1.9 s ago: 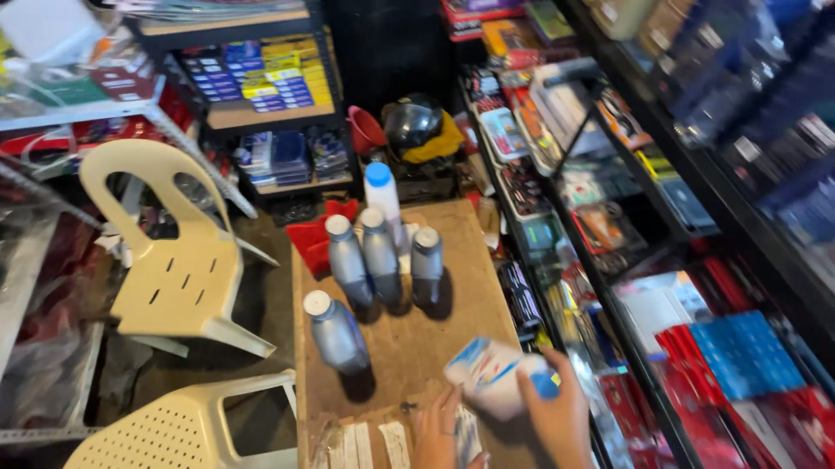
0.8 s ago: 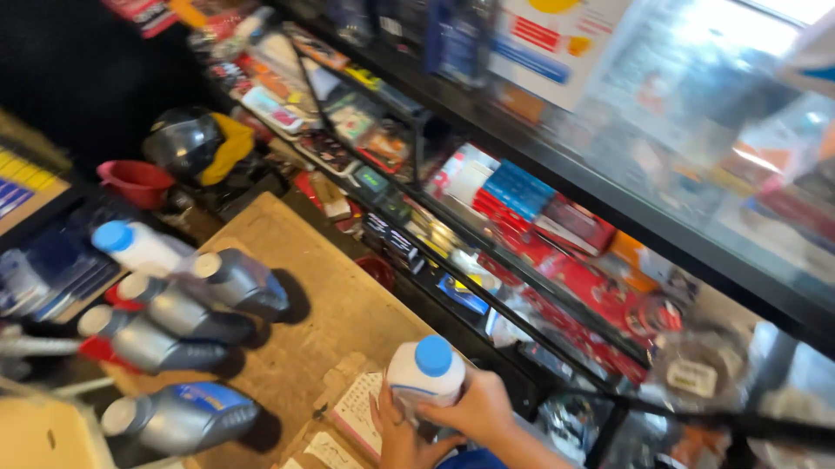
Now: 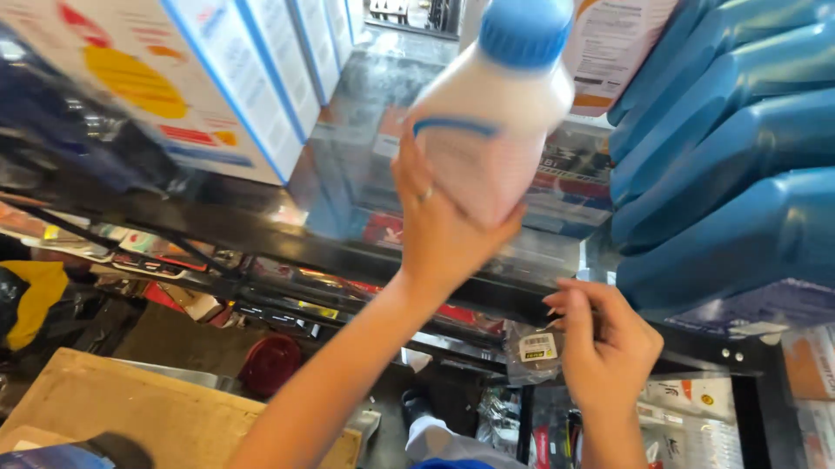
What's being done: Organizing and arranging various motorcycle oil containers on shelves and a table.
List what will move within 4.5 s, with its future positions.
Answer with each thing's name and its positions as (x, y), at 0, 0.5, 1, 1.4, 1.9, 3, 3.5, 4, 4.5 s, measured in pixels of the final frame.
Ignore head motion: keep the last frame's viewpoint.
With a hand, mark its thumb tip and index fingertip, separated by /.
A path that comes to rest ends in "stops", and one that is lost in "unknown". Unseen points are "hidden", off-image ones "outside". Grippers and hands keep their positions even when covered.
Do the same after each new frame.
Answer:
white oil bottle with blue cap: (485, 124) (523, 100) (527, 37) (534, 38) (537, 41) (533, 39) (530, 63) stops
left hand: (519, 209)/(401, 125) (535, 196)/(450, 69) (550, 123)/(456, 37) (548, 105)/(454, 33) (542, 111)/(454, 38) (542, 119)/(443, 40) (405, 282)/(342, 216) unknown
right hand: (572, 292)/(564, 286) (517, 337)/(518, 332) (500, 345)/(496, 329) (511, 348)/(498, 334) (497, 339)/(497, 329) (503, 311)/(500, 306) (504, 312)/(497, 297) outside outside

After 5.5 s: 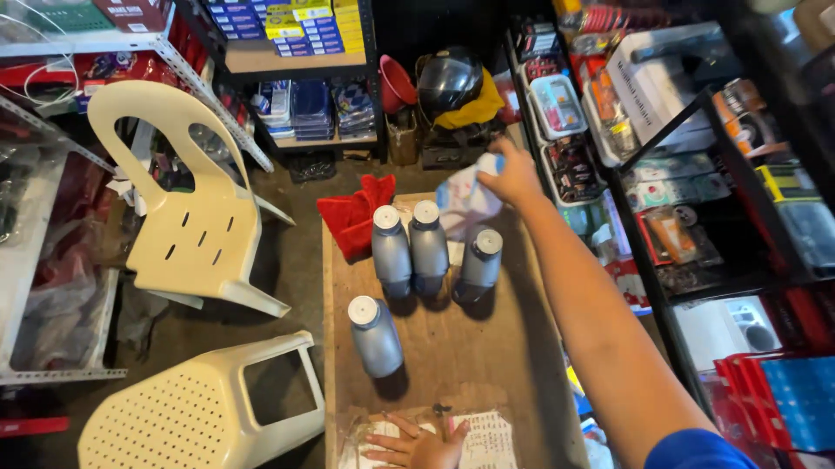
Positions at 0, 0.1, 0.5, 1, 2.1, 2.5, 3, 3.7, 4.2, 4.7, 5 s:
white oil bottle with blue cap: (470, 195) (503, 203) (554, 333) outside outside hidden hidden hidden hidden hidden hidden
left hand: (466, 419)/(382, 408) (464, 422)/(383, 410) (454, 406)/(373, 397) (452, 455)/(421, 400) unknown
right hand: (478, 176)/(493, 147) (510, 186)/(524, 155) (549, 316)/(570, 287) outside/(560, 441) outside unknown

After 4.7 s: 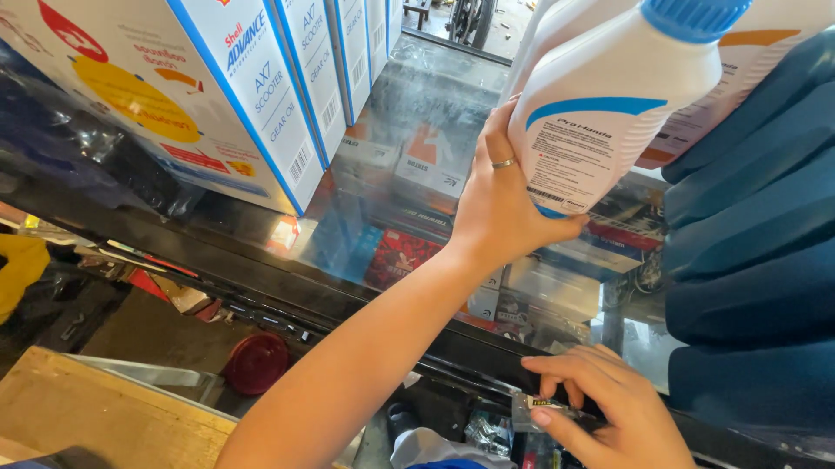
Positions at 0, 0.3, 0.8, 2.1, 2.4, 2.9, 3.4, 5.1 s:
white oil bottle with blue cap: (603, 115) (602, 115) (600, 111) (574, 124) stops
left hand: (583, 216)/(505, 98) (584, 218)/(507, 97) (589, 217)/(510, 98) (562, 250)/(527, 132) (425, 392)/(372, 368) outside outside unknown
right hand: (535, 414)/(530, 365) (537, 412)/(531, 362) (546, 421)/(537, 370) (557, 436)/(544, 383) (560, 413)/(547, 366) outside outside outside

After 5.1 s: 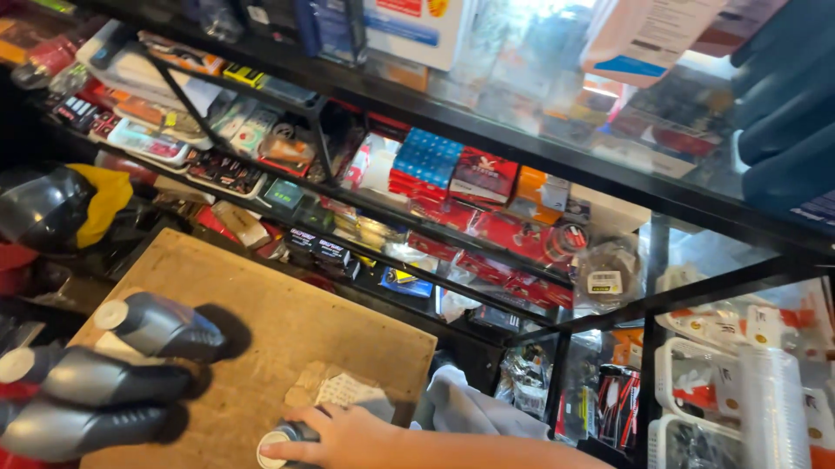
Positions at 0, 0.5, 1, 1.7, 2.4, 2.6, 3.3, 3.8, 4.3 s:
white oil bottle with blue cap: (646, 36) (646, 36) (646, 36) (646, 36) (646, 36) (646, 36) (646, 36) outside (696, 7)
grey Volga motor oil bottle: (290, 443) (304, 447) (538, 352) outside outside outside outside outside outside
right hand: (315, 457)/(265, 459) (333, 450)/(302, 429) (553, 400)/(520, 319) outside outside outside (695, 135)/outside (711, 107)/outside (711, 110)/outside

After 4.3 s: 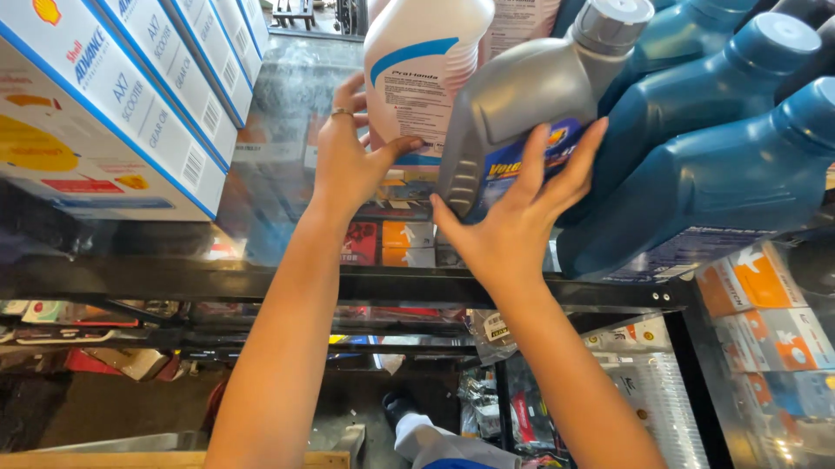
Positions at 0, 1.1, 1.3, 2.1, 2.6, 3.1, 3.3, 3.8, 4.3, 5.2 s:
white oil bottle with blue cap: (420, 78) (528, 50) (531, 47) (503, 4) hidden hidden hidden hidden hidden hidden
grey Volga motor oil bottle: (528, 117) (518, 202) (523, 202) (512, 88) (514, 85) (501, 83) (501, 82) (500, 89) stops
left hand: (421, 143)/(367, 74) (521, 126)/(483, 137) (528, 119)/(495, 128) (445, 139)/(437, 111) (457, 136)/(441, 111) (442, 119)/(426, 103) (437, 119)/(422, 108) (440, 152)/(424, 109) (429, 167)/(405, 123) outside
right hand: (436, 194)/(545, 140) (436, 267)/(554, 222) (434, 264)/(550, 223) (428, 168)/(521, 99) (444, 172)/(490, 88) (454, 173)/(473, 89) (454, 178)/(470, 91) (448, 185)/(467, 100) (416, 216)/(456, 145) (371, 251)/(381, 210)

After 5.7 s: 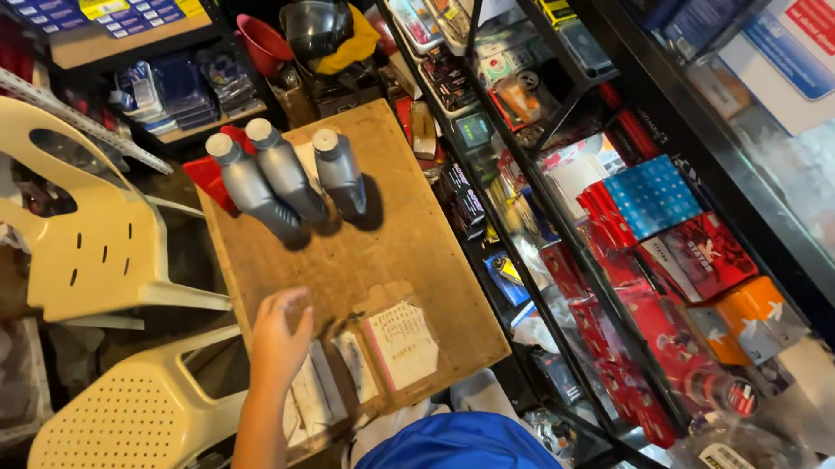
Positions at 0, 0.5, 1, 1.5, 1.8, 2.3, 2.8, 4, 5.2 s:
grey Volga motor oil bottle: (339, 176) (337, 164) (368, 228) (365, 249) (365, 255) (396, 276) (411, 293) (379, 241) (387, 256)
left hand: (311, 308)/(304, 288) (365, 169)/(306, 127) (361, 248)/(332, 182) (369, 283)/(351, 252) (361, 281)/(350, 256) (398, 305)/(392, 273) (419, 317)/(404, 293) (398, 268)/(352, 264) (376, 292)/(361, 250)

